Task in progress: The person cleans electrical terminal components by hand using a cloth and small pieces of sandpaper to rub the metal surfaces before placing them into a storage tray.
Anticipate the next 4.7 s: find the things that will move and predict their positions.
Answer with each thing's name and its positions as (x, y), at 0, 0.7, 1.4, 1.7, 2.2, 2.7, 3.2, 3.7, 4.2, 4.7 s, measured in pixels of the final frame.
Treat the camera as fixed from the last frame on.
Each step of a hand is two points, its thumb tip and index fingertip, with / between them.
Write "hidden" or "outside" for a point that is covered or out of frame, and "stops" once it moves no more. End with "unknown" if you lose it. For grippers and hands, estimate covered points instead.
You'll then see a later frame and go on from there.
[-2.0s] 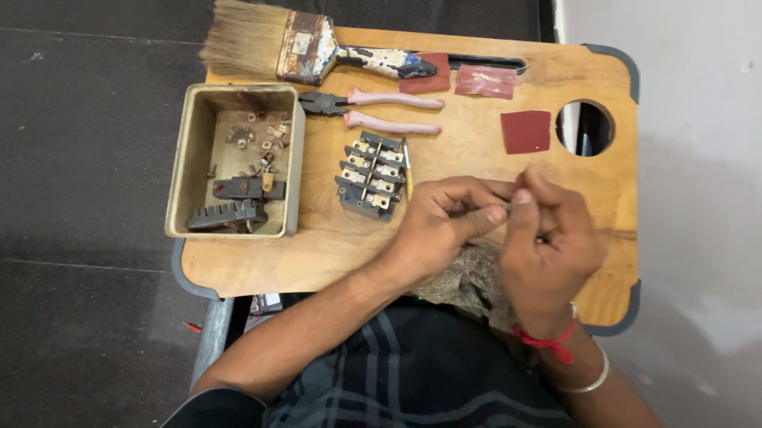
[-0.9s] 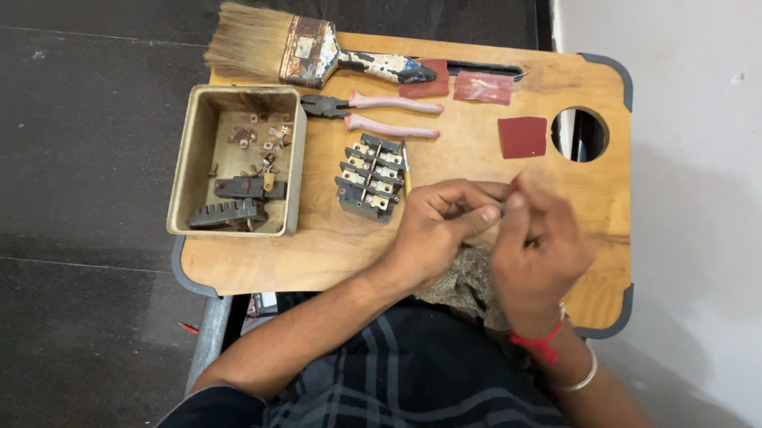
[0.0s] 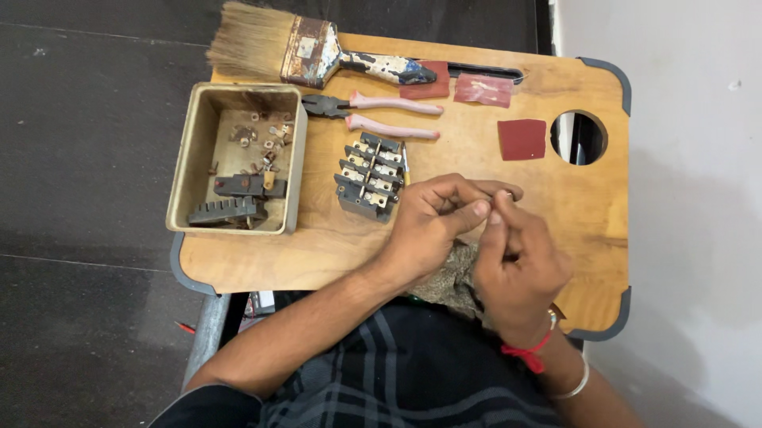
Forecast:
narrow red sandpaper strip: hidden (567, 183) (520, 185) (515, 182) (517, 182) hidden hidden hidden hidden hidden
left hand: (488, 206)/(490, 210) (492, 204)/(497, 208) (502, 219)/(501, 217) (490, 202)/(495, 202) (497, 204)/(501, 207) (494, 197)/(495, 202) (494, 186)/(499, 194) (495, 185)/(498, 191) (504, 185)/(505, 190) (500, 194)/(501, 200)
right hand: (503, 204)/(510, 188) (579, 184)/(579, 171) (524, 195)/(515, 198) (516, 193)/(510, 193) (517, 191)/(528, 168) (515, 186)/(524, 165) (516, 184)/(523, 170) (515, 181)/(523, 168) (522, 181)/(523, 168) (519, 189)/(525, 173)

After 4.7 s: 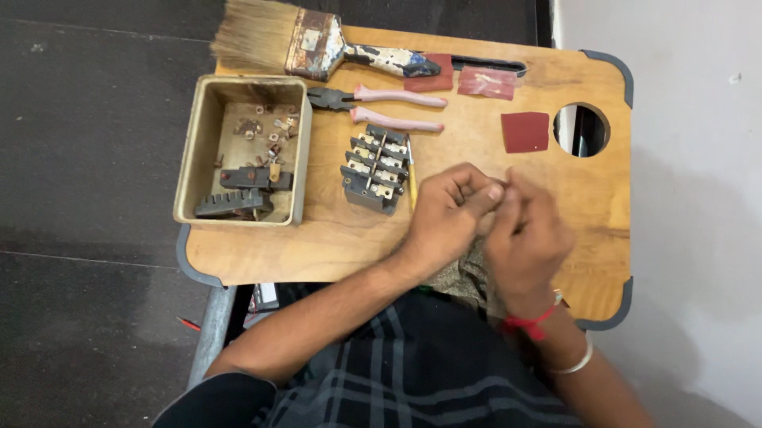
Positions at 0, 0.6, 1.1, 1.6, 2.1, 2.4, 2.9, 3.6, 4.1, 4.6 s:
narrow red sandpaper strip: hidden hidden hidden hidden (528, 180) (531, 173) (536, 170) hidden hidden (510, 194)
right hand: (520, 184)/(526, 168) (520, 182)/(522, 170) (532, 188)/(538, 171) (524, 181)/(527, 167) (536, 184)/(567, 155) (526, 182)/(536, 181) (526, 182)/(535, 183) (526, 167)/(533, 171) (533, 174)/(542, 170) (516, 185)/(517, 171)

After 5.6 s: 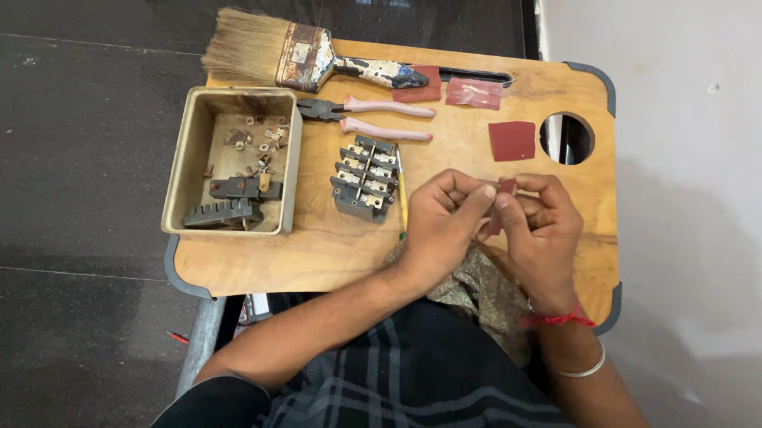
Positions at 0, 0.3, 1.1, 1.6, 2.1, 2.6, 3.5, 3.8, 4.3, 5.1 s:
narrow red sandpaper strip: (500, 204) (509, 185) (503, 186) (507, 194) (512, 179) (499, 176) (500, 192) (515, 168) (507, 176) (515, 171)
left hand: (486, 191)/(489, 197) (494, 193)/(494, 199) (488, 189)/(489, 192) (493, 193)/(496, 195) (503, 202)/(503, 205) (491, 196)/(491, 201) (485, 191)/(485, 195) (495, 204)/(493, 207) (492, 197)/(492, 201) (498, 202)/(499, 204)
right hand: (507, 197)/(510, 193) (515, 180)/(516, 196) (511, 180)/(511, 188) (508, 182)/(508, 186) (519, 172)/(517, 192) (508, 184)/(511, 189) (508, 191)/(508, 189) (514, 177)/(512, 190) (513, 180)/(513, 187) (518, 175)/(514, 191)

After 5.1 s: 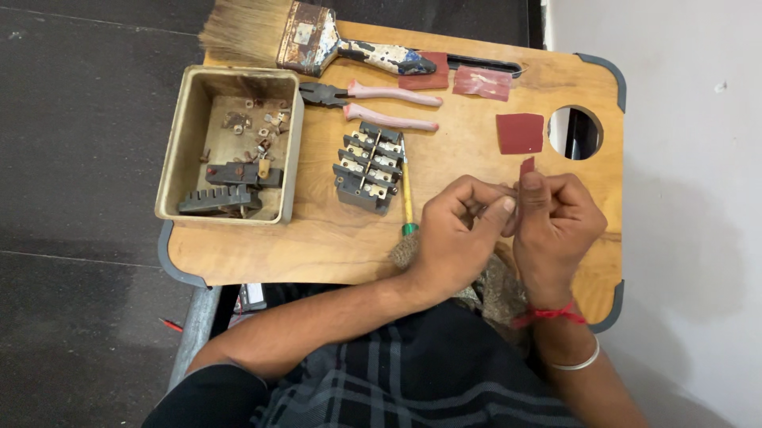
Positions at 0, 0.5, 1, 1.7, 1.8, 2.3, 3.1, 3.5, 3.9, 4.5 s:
small metal terminal contact: (513, 194) hidden hidden (506, 198) (510, 198) (515, 201) (503, 201) (509, 211) (515, 220) (502, 193)
narrow red sandpaper strip: (526, 169) (510, 177) (506, 185) (513, 183) (517, 183) (521, 205) (503, 213) hidden hidden hidden
left hand: (508, 200)/(507, 202) (499, 198)/(497, 203) (493, 195)/(493, 197) (499, 195)/(500, 200) (499, 196)/(502, 199) (500, 201)/(506, 199) (485, 199)/(494, 201) (492, 208)/(496, 207) (504, 224)/(509, 222) (492, 197)/(500, 201)
right hand: (530, 173)/(524, 189) (514, 181)/(517, 191) (515, 193)/(516, 190) (523, 179)/(513, 187) (524, 179)/(519, 188) (531, 188)/(527, 179) (532, 167)/(516, 167) (517, 132)/(515, 160) (568, 118)/(555, 136) (556, 118)/(551, 130)

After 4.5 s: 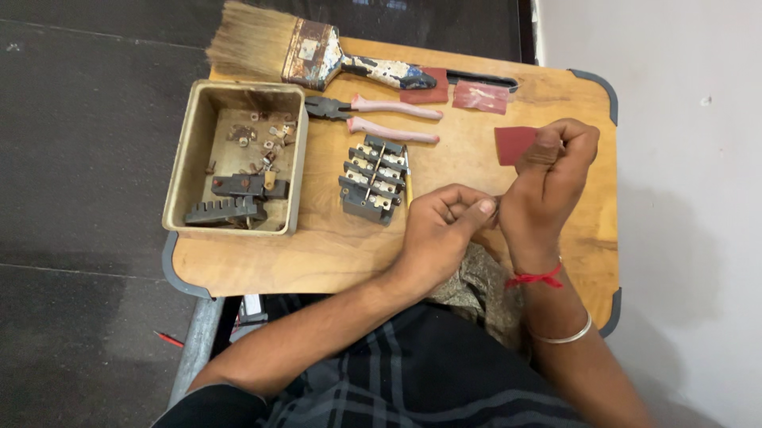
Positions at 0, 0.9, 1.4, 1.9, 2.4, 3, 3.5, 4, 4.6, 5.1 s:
small metal terminal contact: (497, 202) (499, 206) (490, 204) (480, 202) stops
dark red sandpaper square: (513, 145) (516, 139) (538, 144) (547, 184) (535, 201) (526, 201) (521, 214) (506, 216) (495, 215) (506, 209)
left hand: (487, 206)/(495, 210) (489, 200)/(490, 205) (485, 230)/(473, 202) (522, 194)/(528, 153) (516, 211)/(536, 170) (492, 208)/(514, 183) (490, 223)/(497, 204) (483, 229)/(479, 213) (476, 221)/(465, 211) (468, 217)/(473, 201)
right hand: (546, 130)/(541, 142) (533, 130)/(542, 126) (521, 162)/(534, 134) (536, 194)/(555, 157) (542, 200)/(545, 178) (522, 207)/(541, 189) (510, 224)/(517, 209) (502, 231)/(508, 216) (496, 226)/(497, 213) (510, 221)/(510, 203)

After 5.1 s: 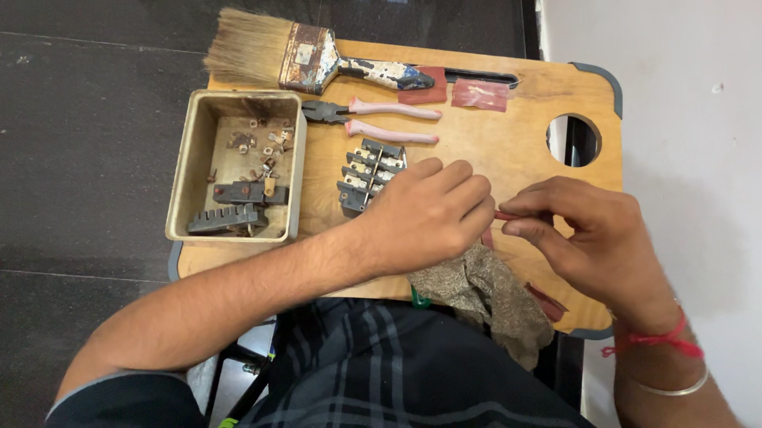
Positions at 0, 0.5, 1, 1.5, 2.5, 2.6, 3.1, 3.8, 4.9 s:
dark red sandpaper square: (505, 215) (492, 222) (499, 218) (492, 211) (507, 202) (507, 202) (496, 241) (533, 219) (510, 222)
left hand: (468, 222)/(472, 206) (462, 230)/(457, 218) (458, 220)/(457, 207) (456, 221)/(454, 206) (490, 209)/(481, 194) (501, 214)/(489, 197) (473, 251)/(479, 241) (474, 222)/(472, 209) (493, 215)/(499, 216)
right hand: (510, 225)/(510, 207) (500, 229)/(497, 217) (495, 234)/(499, 214) (499, 230)/(492, 201) (517, 201)/(517, 186) (515, 207)/(516, 193) (504, 261)/(505, 242) (546, 234)/(554, 229) (515, 239)/(528, 234)

